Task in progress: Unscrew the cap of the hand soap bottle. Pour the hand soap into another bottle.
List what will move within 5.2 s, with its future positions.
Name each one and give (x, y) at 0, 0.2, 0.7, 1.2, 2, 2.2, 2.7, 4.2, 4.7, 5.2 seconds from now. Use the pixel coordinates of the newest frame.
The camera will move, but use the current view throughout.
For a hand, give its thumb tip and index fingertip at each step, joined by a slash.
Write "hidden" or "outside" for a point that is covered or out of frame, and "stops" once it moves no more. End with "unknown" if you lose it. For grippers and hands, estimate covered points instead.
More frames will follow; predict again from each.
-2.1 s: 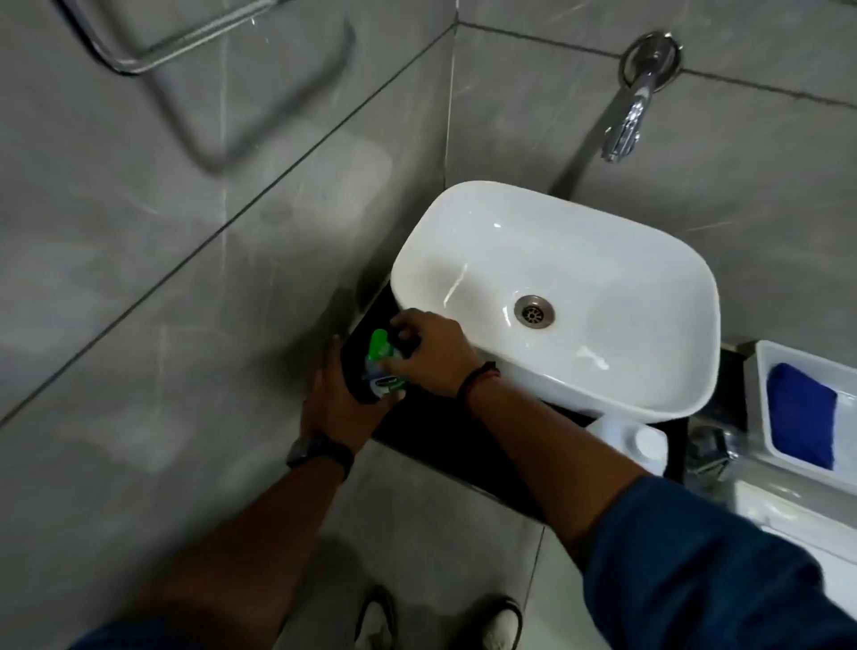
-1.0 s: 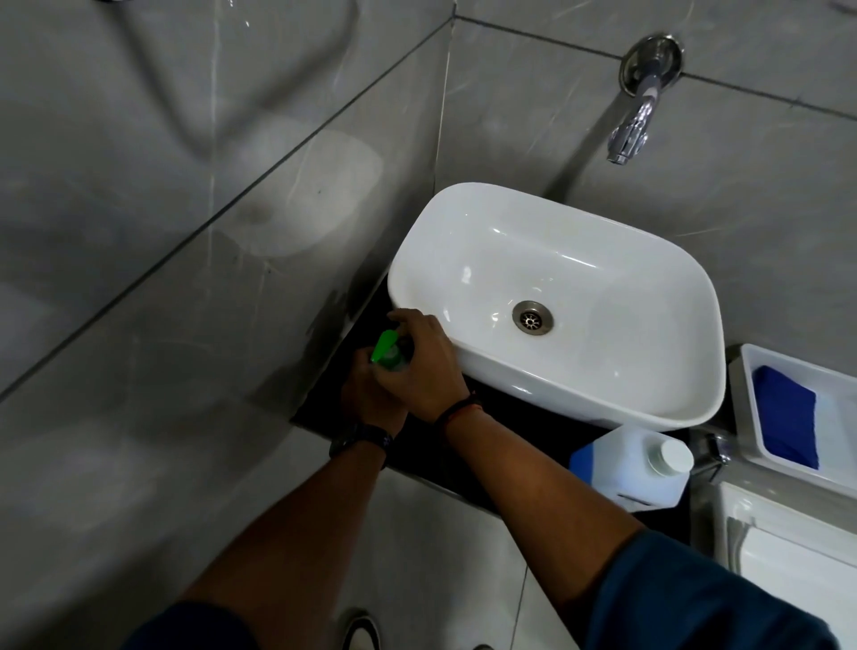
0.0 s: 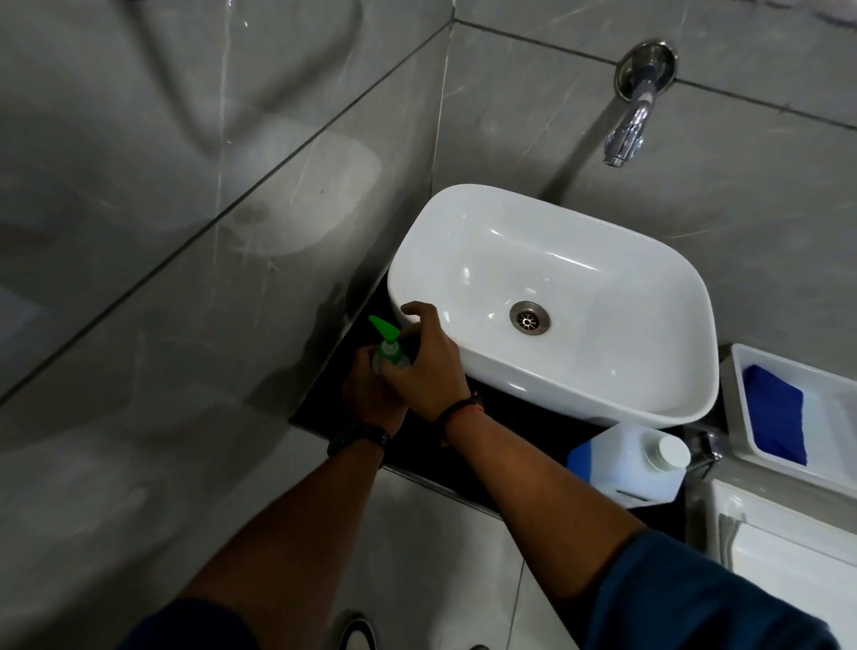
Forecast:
green pump head with tube: (388, 338) (387, 340) (402, 306) (476, 331) (453, 430) (470, 441) stops
white screw cap: (669, 453) (669, 453) (669, 453) (669, 453) (669, 453) (669, 453) (669, 453) (575, 420) (540, 468) (542, 482)
left hand: (405, 367)/(379, 352) (405, 366)/(380, 350) (417, 377)/(388, 353) (424, 377)/(391, 351) (433, 374)/(380, 320) (459, 347)/(405, 295) (699, 454)/(671, 386) (587, 439)/(576, 412) (548, 479)/(550, 449) (433, 389)/(367, 383)
right hand: (378, 356)/(401, 310) (379, 356)/(400, 316) (392, 320)/(405, 301) (471, 355)/(469, 326) (460, 419)/(462, 395) (488, 377)/(491, 355) (685, 493)/(698, 423) (631, 499)/(655, 433) (618, 491)/(646, 430) (616, 492)/(645, 433)

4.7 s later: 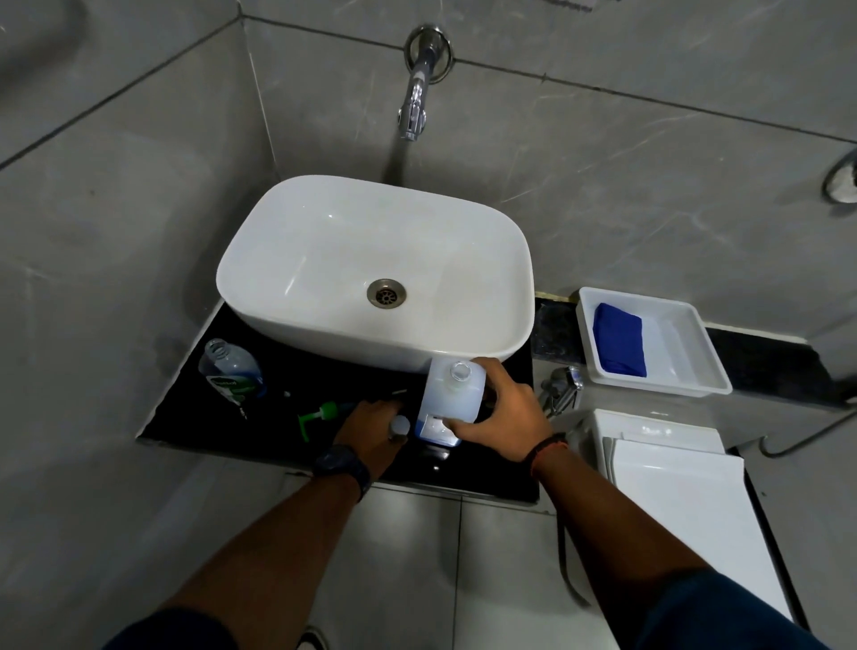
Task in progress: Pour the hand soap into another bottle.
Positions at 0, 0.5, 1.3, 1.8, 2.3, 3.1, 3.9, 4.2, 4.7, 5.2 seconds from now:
small clear Dettol soap bottle: (233, 374) (233, 374) (284, 275) (422, 207) (479, 165) (497, 150) (497, 132) (497, 133) (495, 130) (496, 125)
large refill bottle of blue soap: (450, 401) (449, 401) (493, 285) (585, 139) (639, 82) (650, 55) (646, 34) (647, 30) (653, 21) (655, 20)
left hand: (407, 435)/(408, 407) (274, 373)/(200, 380) (331, 282)/(262, 239) (474, 236)/(399, 155) (540, 200)/(461, 110) (558, 184)/(471, 81) (555, 165)/(466, 65) (556, 161)/(468, 67) (555, 159)/(467, 61) (559, 157)/(471, 59)
right hand: (446, 425)/(465, 367) (444, 426)/(464, 370) (469, 292)/(525, 241) (577, 210)/(624, 87) (651, 156)/outside (664, 140)/outside (665, 118)/outside (662, 120)/outside (673, 106)/outside (676, 106)/outside

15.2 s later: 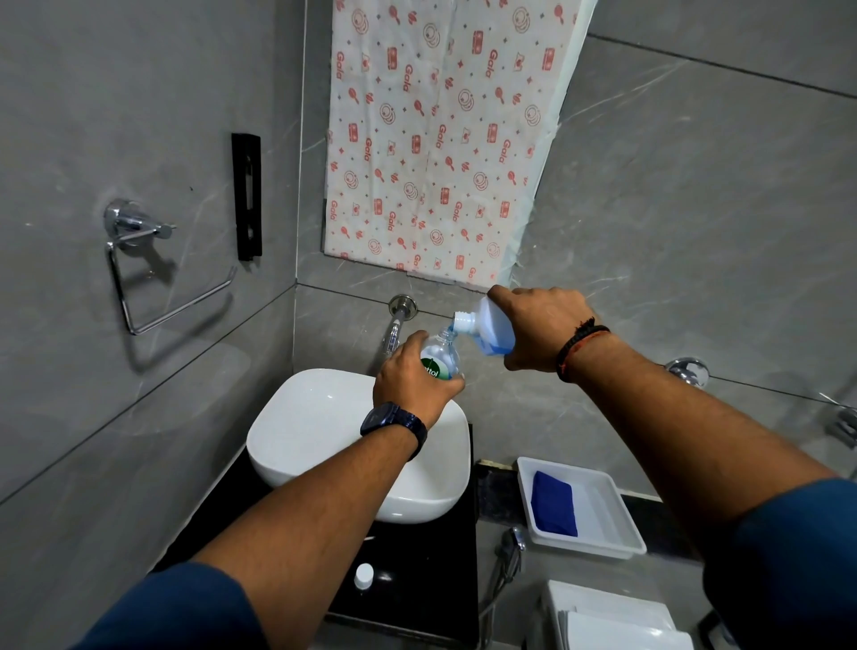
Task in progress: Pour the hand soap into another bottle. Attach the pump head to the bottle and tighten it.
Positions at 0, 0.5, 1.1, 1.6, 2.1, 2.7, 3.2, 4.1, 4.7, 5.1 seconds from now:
small clear Dettol soap bottle: (439, 359) (437, 359) (371, 396) (259, 508) (252, 519) (253, 523) (245, 503) (320, 443) (325, 440) (330, 442)
green pump head with tube: (370, 537) (370, 537) (370, 537) (370, 537) (370, 537) (297, 524) (302, 417) (319, 382) (314, 391) (315, 388)
large refill bottle of blue soap: (493, 327) (490, 328) (465, 418) (417, 528) (406, 534) stops
left hand: (463, 377)/(429, 338) (461, 375)/(426, 337) (390, 407)/(358, 373) (282, 516)/(254, 485) (276, 532)/(251, 501) (277, 535)/(250, 501) (268, 518)/(244, 480) (342, 458)/(318, 415) (345, 452)/(327, 405) (348, 457)/(330, 411)
right hand: (507, 359)/(497, 300) (502, 364)/(495, 304) (449, 426)/(479, 394) (409, 547)/(434, 507) (406, 598)/(441, 574) (319, 559)/(310, 538) (309, 439)/(320, 427) (328, 409)/(333, 397) (323, 422)/(332, 399) (318, 415)/(341, 396)

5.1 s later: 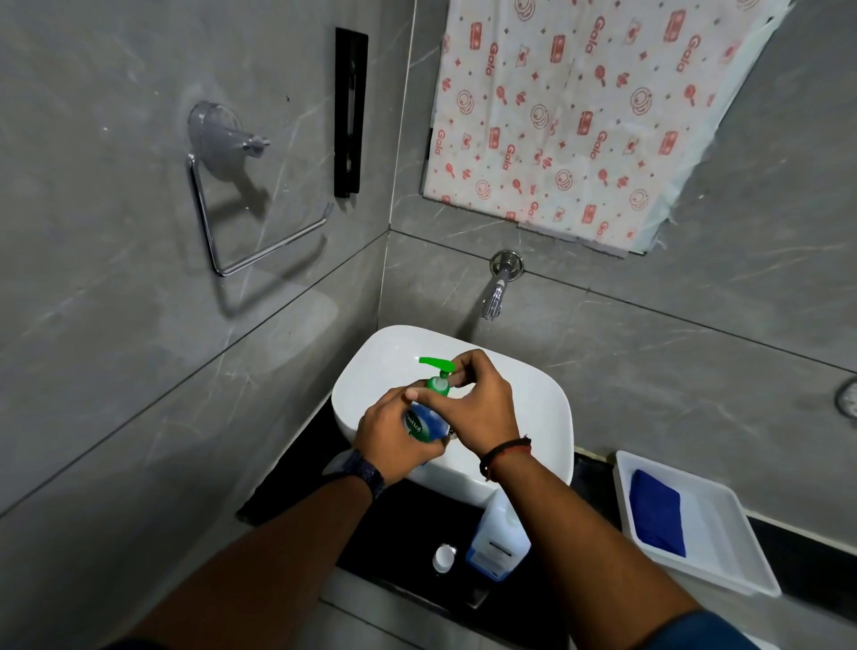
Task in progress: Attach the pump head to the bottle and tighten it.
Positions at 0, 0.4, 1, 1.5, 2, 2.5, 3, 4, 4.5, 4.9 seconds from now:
small clear Dettol soap bottle: (426, 421) (422, 420) (427, 409) (426, 410) (423, 410) (424, 412) (410, 410) (323, 463) stops
green pump head with tube: (438, 375) (438, 375) (447, 366) (440, 365) (438, 365) (434, 366) (422, 360) (321, 436) stops
left hand: (446, 441)/(427, 384) (444, 441)/(426, 380) (452, 432)/(431, 370) (452, 429)/(431, 374) (451, 428)/(430, 374) (446, 431)/(423, 370) (432, 428)/(413, 375) (345, 476)/(328, 435) (349, 511)/(305, 453) (441, 557)/(418, 517)
right hand: (417, 390)/(444, 370) (419, 393)/(452, 350) (424, 381)/(461, 329) (420, 384)/(459, 322) (419, 385)/(460, 331) (419, 388)/(456, 332) (406, 373)/(422, 348) (347, 518)/(361, 480) (363, 509)/(378, 475) (514, 496)/(530, 483)

